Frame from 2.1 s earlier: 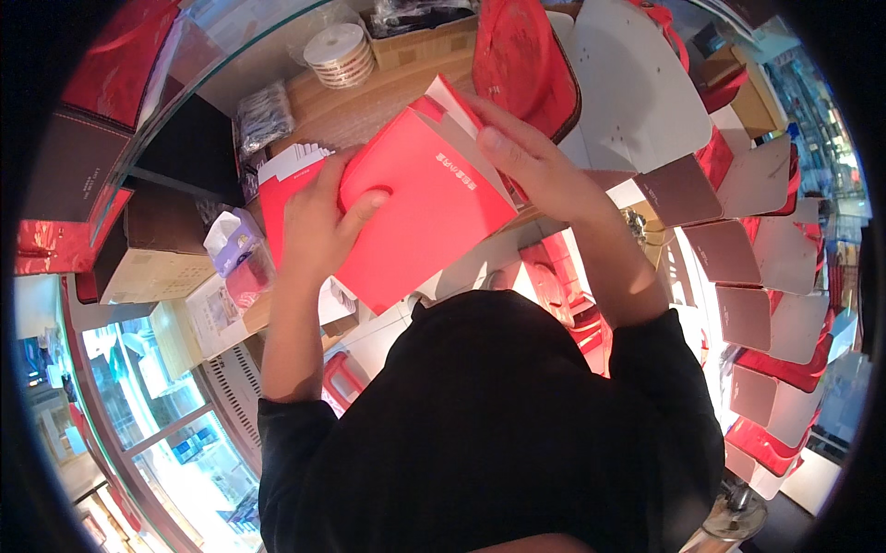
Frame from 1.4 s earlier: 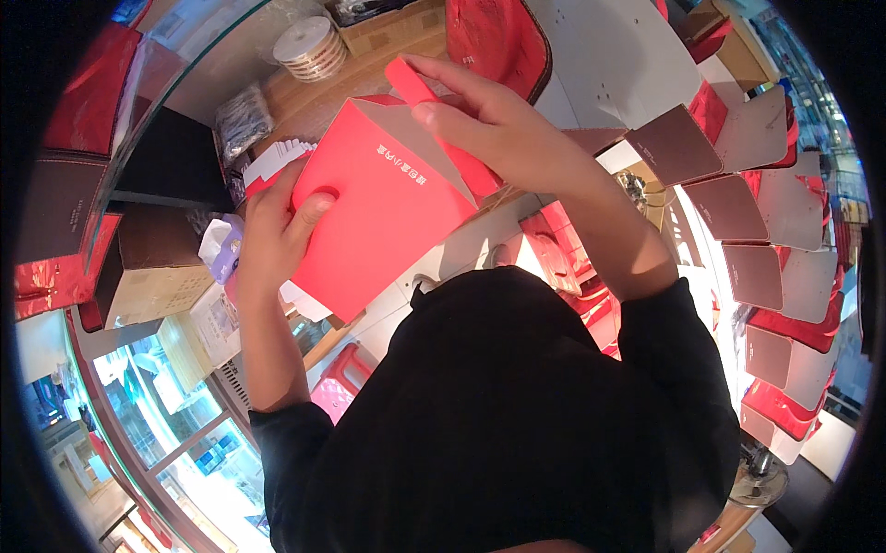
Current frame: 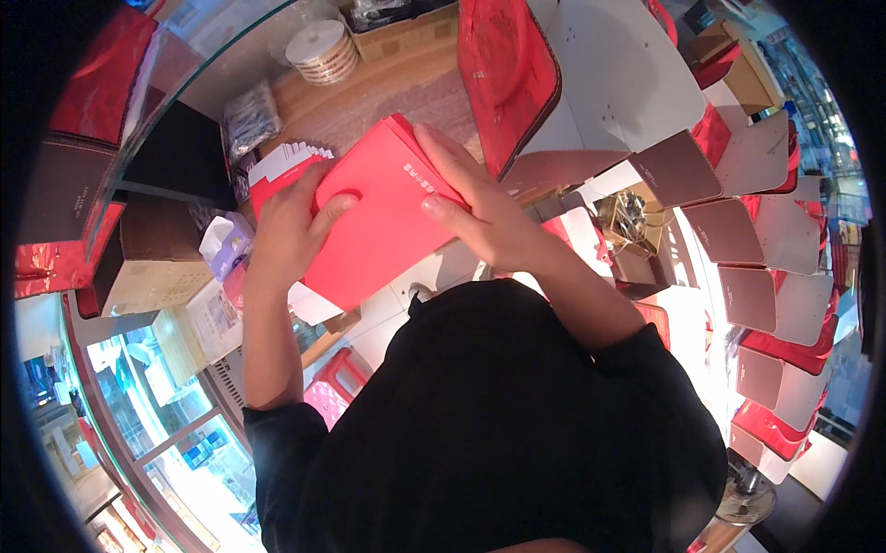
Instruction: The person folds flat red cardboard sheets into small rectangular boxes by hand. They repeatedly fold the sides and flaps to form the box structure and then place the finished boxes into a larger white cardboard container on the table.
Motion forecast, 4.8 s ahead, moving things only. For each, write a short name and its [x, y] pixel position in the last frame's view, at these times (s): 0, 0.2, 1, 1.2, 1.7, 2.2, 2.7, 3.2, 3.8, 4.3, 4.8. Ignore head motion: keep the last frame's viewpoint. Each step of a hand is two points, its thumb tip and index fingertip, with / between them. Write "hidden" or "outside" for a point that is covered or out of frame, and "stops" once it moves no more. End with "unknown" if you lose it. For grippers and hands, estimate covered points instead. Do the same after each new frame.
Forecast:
small red cardboard box: [379, 210] [384, 209] [363, 161] [336, 194] [362, 222] [374, 229] [387, 216] [382, 224] [403, 228] stops
left hand: [358, 197]/[334, 168] [364, 196]/[341, 162] [293, 219]/[254, 204] [279, 215]/[263, 194] [341, 222]/[275, 156] [342, 247]/[296, 168] [363, 246]/[305, 165] [360, 240]/[302, 164] [349, 214]/[331, 173] [355, 196]/[337, 163] [335, 212]/[334, 165]
right hand: [429, 201]/[425, 129] [433, 202]/[422, 126] [462, 160]/[475, 132] [440, 208]/[435, 153] [387, 239]/[380, 102] [440, 186]/[394, 94] [465, 147]/[435, 57] [424, 238]/[390, 117] [435, 188]/[424, 154] [440, 170]/[422, 148] [437, 164]/[427, 149]

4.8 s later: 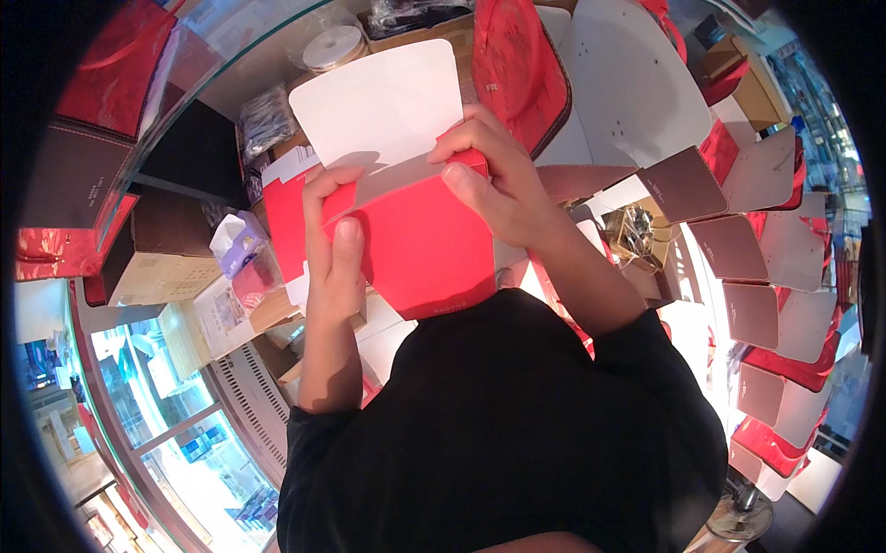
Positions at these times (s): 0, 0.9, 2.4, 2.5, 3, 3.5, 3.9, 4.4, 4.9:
small red cardboard box: [419, 232] [419, 239] [402, 212] [397, 212] [403, 210] [399, 206] [401, 212] [405, 213] [407, 216]
left hand: [349, 218]/[349, 172] [357, 232]/[344, 193] [408, 194]/[372, 109] [399, 177]/[364, 104] [380, 184]/[370, 144] [375, 180]/[362, 143] [378, 183]/[368, 140] [390, 185]/[377, 139] [395, 188]/[380, 141]
right hand: [449, 175]/[440, 161] [453, 193]/[458, 133] [442, 208]/[395, 134] [428, 201]/[388, 115] [434, 145]/[411, 99] [424, 137]/[412, 87] [426, 173]/[399, 111] [430, 167]/[405, 121] [434, 169]/[410, 123]

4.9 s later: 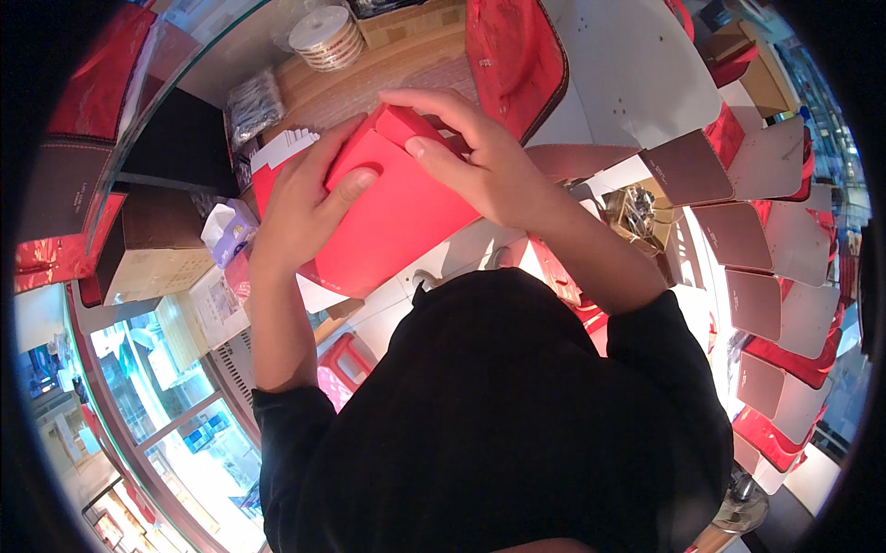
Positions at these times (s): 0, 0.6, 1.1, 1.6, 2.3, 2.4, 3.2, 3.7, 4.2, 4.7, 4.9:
small red cardboard box: [390, 202] [395, 215] [407, 197] [417, 217] [483, 195] [497, 208] [733, 101] [529, 33] [523, 81] [530, 90] [524, 71]
large red gift carton with white interior: [581, 86] [581, 86] [581, 86] [581, 86] [581, 86] [581, 86] [570, 80] [568, 104] [563, 104] [565, 96] [562, 85]
left hand: [377, 173]/[362, 123] [394, 191]/[368, 133] [374, 160]/[347, 110] [358, 171]/[349, 143] [444, 261]/[402, 150] [460, 277]/[441, 157] [541, 69]/[533, 6] [469, 107]/[470, 32] [464, 108]/[470, 33] [469, 119]/[483, 38] [468, 121]/[485, 42]
right hand: [417, 152]/[390, 103] [419, 153]/[403, 121] [443, 198]/[432, 118] [451, 167]/[435, 126] [582, 184]/[598, 118] [601, 229]/[632, 138] [723, 142]/[725, 112] [553, 75]/[575, 45] [540, 82]/[542, 60] [514, 81]/[508, 55] [509, 69]/[505, 43]

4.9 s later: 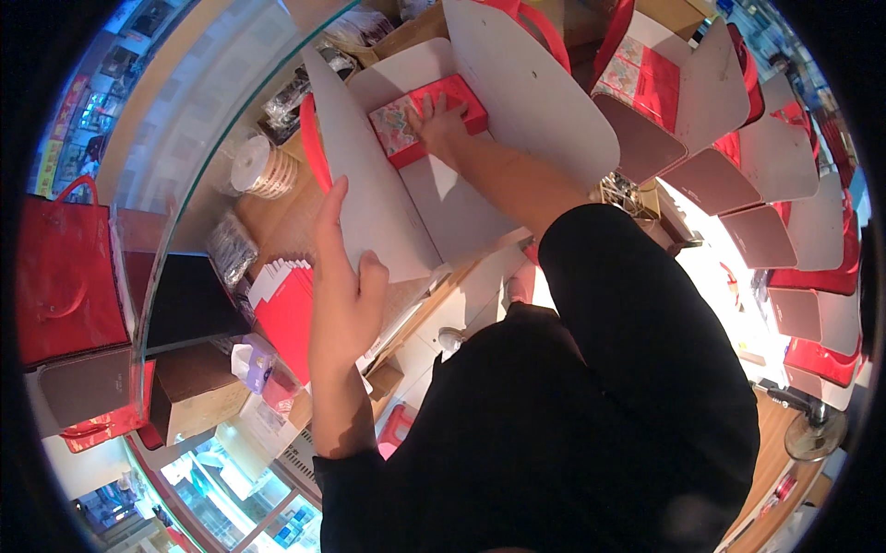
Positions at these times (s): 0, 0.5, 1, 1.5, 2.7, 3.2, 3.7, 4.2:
small red cardboard box: [440, 124] [433, 110] [408, 122] stops
small red cardboard box: [288, 318] [288, 318] [288, 318] [306, 319] [305, 303] [321, 297] [329, 288] [321, 292]
large red gift carton with white interior: [450, 155] [436, 142] [459, 149] stops
left hand: [366, 260]/[343, 182] [358, 232]/[325, 164] [333, 311]/[296, 292] [350, 364]/[334, 356] [311, 366]/[291, 361] [285, 348]/[247, 332] [304, 341]/[270, 316] [304, 348]/[259, 321]
right hand: [425, 131]/[411, 107] [428, 120]/[406, 92] [467, 225]/[460, 189] [338, 322]/[352, 305] [359, 297]/[352, 288] [370, 315]/[362, 299] [376, 313]/[368, 292] [363, 314]/[355, 293]

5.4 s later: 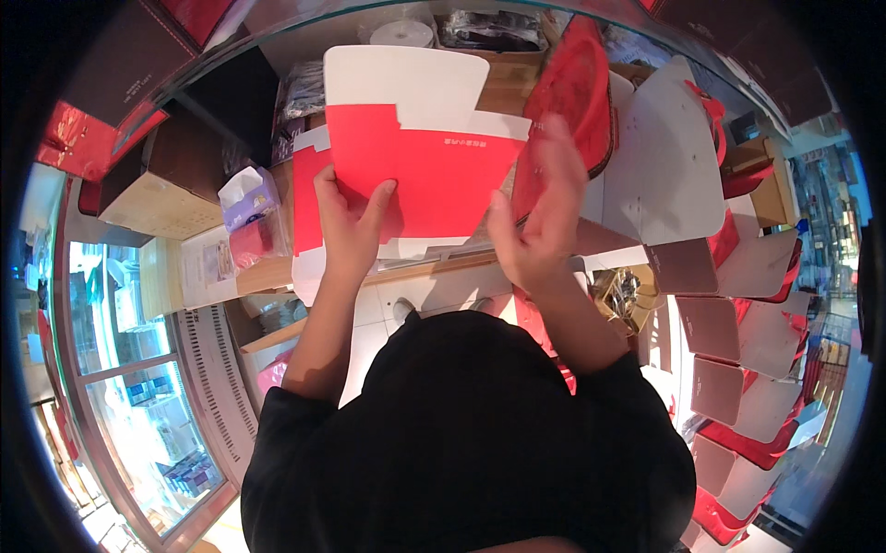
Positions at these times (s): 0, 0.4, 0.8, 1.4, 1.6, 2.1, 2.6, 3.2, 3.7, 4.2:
small red cardboard box: [419, 166] [402, 172] [411, 189] [382, 193] [400, 195] [411, 187] [431, 198] [440, 223] [436, 231] [442, 238]
left hand: [391, 183]/[352, 159] [391, 195]/[358, 151] [415, 226]/[359, 144] [375, 195]/[348, 171] [384, 205]/[373, 180] [410, 212]/[381, 181] [430, 223]/[344, 140] [434, 250]/[359, 137] [430, 249]/[366, 140] [427, 233]/[386, 164]
right hand: [490, 180]/[521, 124] [437, 178]/[444, 165] [424, 186]/[426, 179] [441, 196]/[453, 141] [431, 200]/[432, 157] [438, 215]/[464, 146] [463, 224]/[504, 119] [480, 243]/[490, 132] [480, 241]/[476, 129] [479, 228]/[477, 176]

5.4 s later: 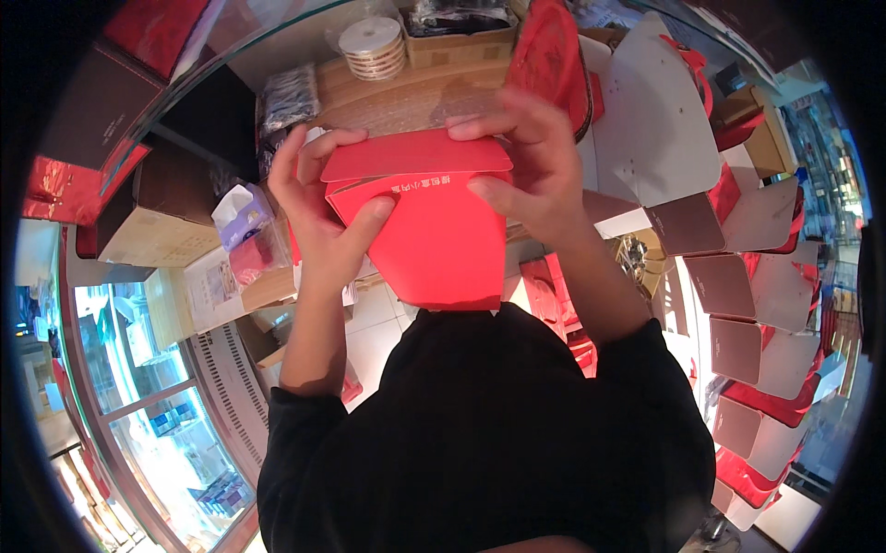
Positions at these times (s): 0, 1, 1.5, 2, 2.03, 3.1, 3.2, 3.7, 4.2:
small red cardboard box: [429, 225] [435, 190] [427, 222] [419, 222] [419, 224] [415, 210] [417, 209] [417, 224] [415, 233]
left hand: [395, 198]/[355, 157] [410, 171]/[368, 114] [422, 181]/[391, 130] [398, 185]/[373, 163] [397, 185]/[371, 164] [380, 179]/[366, 163] [382, 178]/[369, 161] [392, 186]/[374, 164] [399, 198]/[375, 170]
right hand: [472, 192]/[483, 118] [469, 186]/[458, 132] [447, 182]/[431, 121] [453, 185]/[441, 129] [454, 185]/[441, 130] [449, 162]/[449, 108] [450, 164]/[451, 110] [457, 168]/[442, 123] [454, 164]/[440, 136]

